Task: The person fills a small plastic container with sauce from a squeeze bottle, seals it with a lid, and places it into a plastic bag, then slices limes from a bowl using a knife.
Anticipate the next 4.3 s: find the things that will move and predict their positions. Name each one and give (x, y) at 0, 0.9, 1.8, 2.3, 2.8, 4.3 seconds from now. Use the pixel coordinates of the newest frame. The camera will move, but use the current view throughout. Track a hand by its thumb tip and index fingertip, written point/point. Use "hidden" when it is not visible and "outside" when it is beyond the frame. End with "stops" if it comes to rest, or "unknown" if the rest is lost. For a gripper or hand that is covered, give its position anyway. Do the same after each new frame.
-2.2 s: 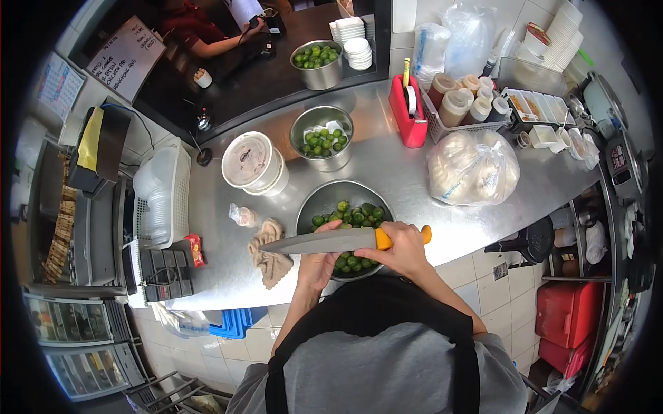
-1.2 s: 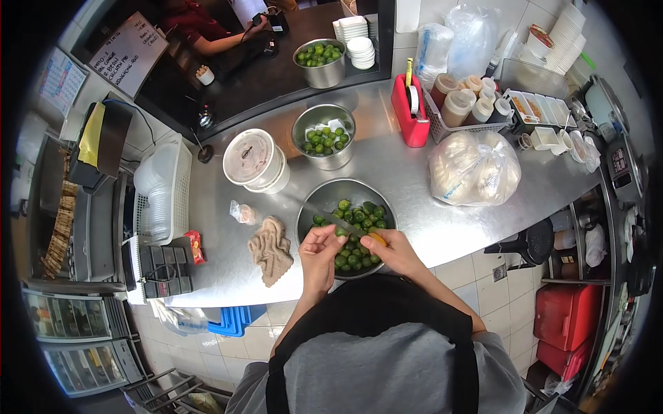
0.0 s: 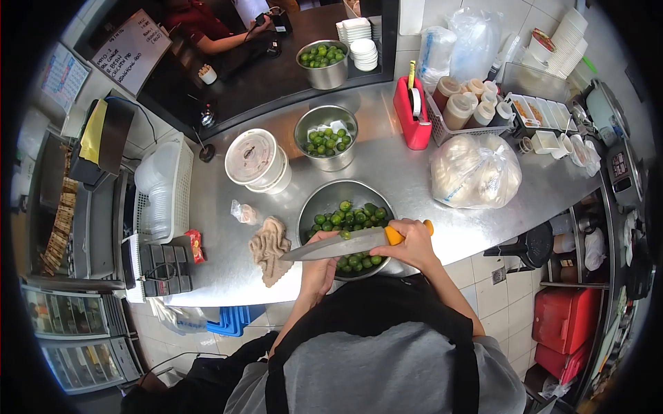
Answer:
large knife with orange handle: (357, 241) (358, 211) (354, 232) (351, 240) (356, 239) (347, 241)
left hand: (335, 242)/(337, 235) (342, 208)/(345, 201) (340, 234)/(337, 215) (338, 233)/(335, 219) (340, 238)/(340, 224) (343, 235)/(345, 222)
right hand: (371, 255)/(396, 239) (386, 232)/(392, 249) (368, 248)/(392, 245) (365, 253)/(393, 240) stops

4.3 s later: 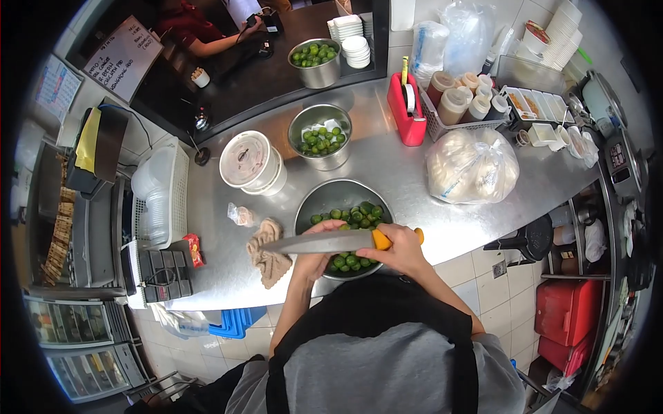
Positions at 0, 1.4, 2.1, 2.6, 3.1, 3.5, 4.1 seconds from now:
large knife with orange handle: (343, 241) (342, 238) (338, 240) (343, 213) (341, 248) stops
right hand: (360, 253)/(383, 242) (360, 251)/(380, 246) (352, 255)/(380, 246) (363, 232)/(372, 257) (354, 261)/(382, 245) (361, 259)/(387, 239) (359, 257)/(386, 238)

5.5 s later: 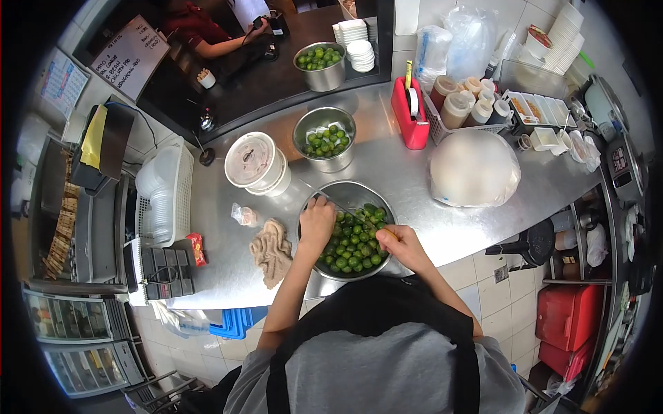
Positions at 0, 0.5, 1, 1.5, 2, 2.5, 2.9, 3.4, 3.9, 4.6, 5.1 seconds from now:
large knife with orange handle: (351, 214) (351, 215) (346, 243) (347, 247) (353, 240) (355, 222) (352, 221) (343, 246) (336, 244) (344, 249) (351, 243)
small green lime: hidden (343, 215) (339, 229) (340, 233) (345, 231) hidden hidden hidden hidden hidden hidden
left hand: (335, 213)/(333, 207) (341, 224)/(337, 210) (328, 233)/(334, 222) (330, 240)/(334, 227) (332, 232)/(336, 222) (324, 212)/(327, 208) (340, 232)/(341, 219) (338, 239)/(340, 227) (344, 244)/(338, 231) (335, 240)/(335, 229) (332, 241)/(333, 230)
right hand: (375, 234)/(379, 247) (374, 235)/(380, 247) (360, 256)/(388, 242) (362, 262)/(388, 241) (368, 253)/(395, 239) (374, 240)/(391, 241) (370, 240)/(388, 243) (356, 262)/(382, 244) (351, 260)/(376, 250) (359, 261)/(386, 244) (363, 259)/(391, 243)

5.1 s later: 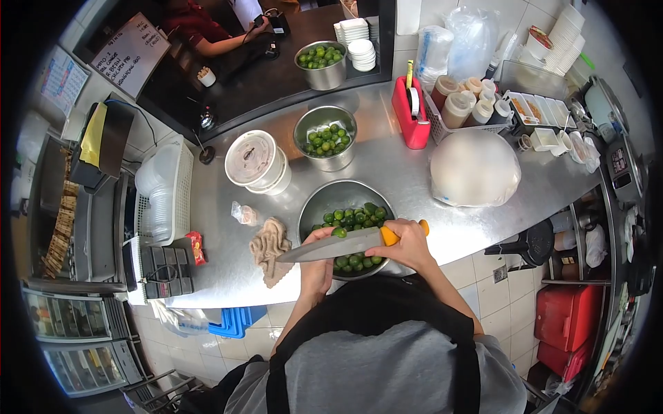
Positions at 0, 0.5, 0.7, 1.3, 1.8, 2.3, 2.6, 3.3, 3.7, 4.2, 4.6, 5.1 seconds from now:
large knife with orange handle: (352, 242) (355, 241) (352, 232) (357, 223) (355, 220) (349, 242) (357, 235) (358, 223) (357, 223) (350, 236) (346, 242) (345, 224)
small green lime: (340, 232) (341, 236) (335, 202) hidden hidden hidden hidden hidden hidden hidden hidden hidden
left hand: (333, 239)/(334, 229) (328, 241)/(333, 232) (329, 210)/(325, 198) (333, 210)/(336, 206) (332, 217)/(337, 208) (335, 231)/(340, 220) (327, 232)/(331, 220) (332, 172)/(320, 150) (336, 209)/(336, 208) (339, 231)/(341, 214) (336, 235)/(340, 222) (344, 240)/(336, 231)
right hand: (364, 258)/(392, 242) (367, 254)/(394, 240) (370, 246)/(392, 244) (375, 239)/(387, 248) (373, 238)/(391, 242) (361, 256)/(392, 241) (368, 251)/(395, 238) (376, 241)/(390, 240) (376, 241)/(388, 243) (366, 249)/(389, 244) (359, 257)/(387, 243) (362, 245)/(377, 260)

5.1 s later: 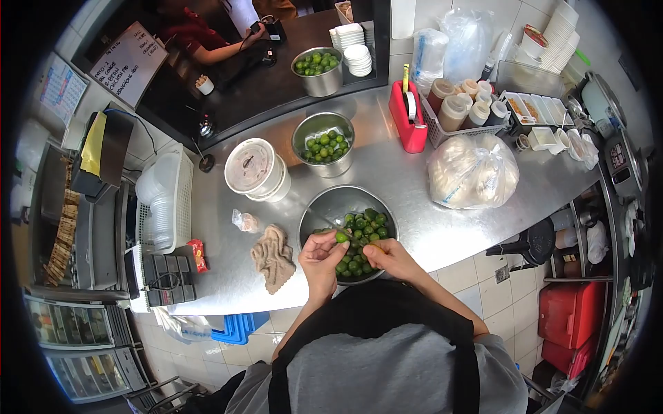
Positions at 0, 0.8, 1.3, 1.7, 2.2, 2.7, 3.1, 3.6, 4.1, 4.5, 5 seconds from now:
large knife with orange handle: (344, 230) (352, 247) (348, 249) (352, 240) (354, 231) (352, 237) (347, 250) (347, 251) (345, 239) (348, 250) (341, 261)
small green lime: (342, 237) (334, 235) (340, 240) (342, 220) hidden hidden hidden hidden hidden hidden hidden
small green lime: hidden hidden hidden hidden hidden hidden (343, 235) (346, 238) (347, 237) (347, 236) (332, 248)
left hand: (344, 246)/(335, 237) (329, 243)/(325, 235) (337, 250)/(332, 240) (334, 225)/(330, 213) (335, 228)/(333, 221) (335, 239)/(335, 225) (334, 243)/(338, 230) (338, 245)/(339, 233) (341, 248)/(336, 234) (341, 247)/(337, 234) (324, 256)/(325, 246)
right hand: (361, 251)/(376, 265) (366, 259)/(393, 247) (361, 262)/(387, 247) (369, 253)/(388, 248) (375, 247)/(388, 250) (371, 252)/(388, 249) (362, 263)/(388, 249) (359, 267)/(386, 250) (364, 254)/(377, 255) (362, 265)/(387, 253) (350, 277)/(380, 269)

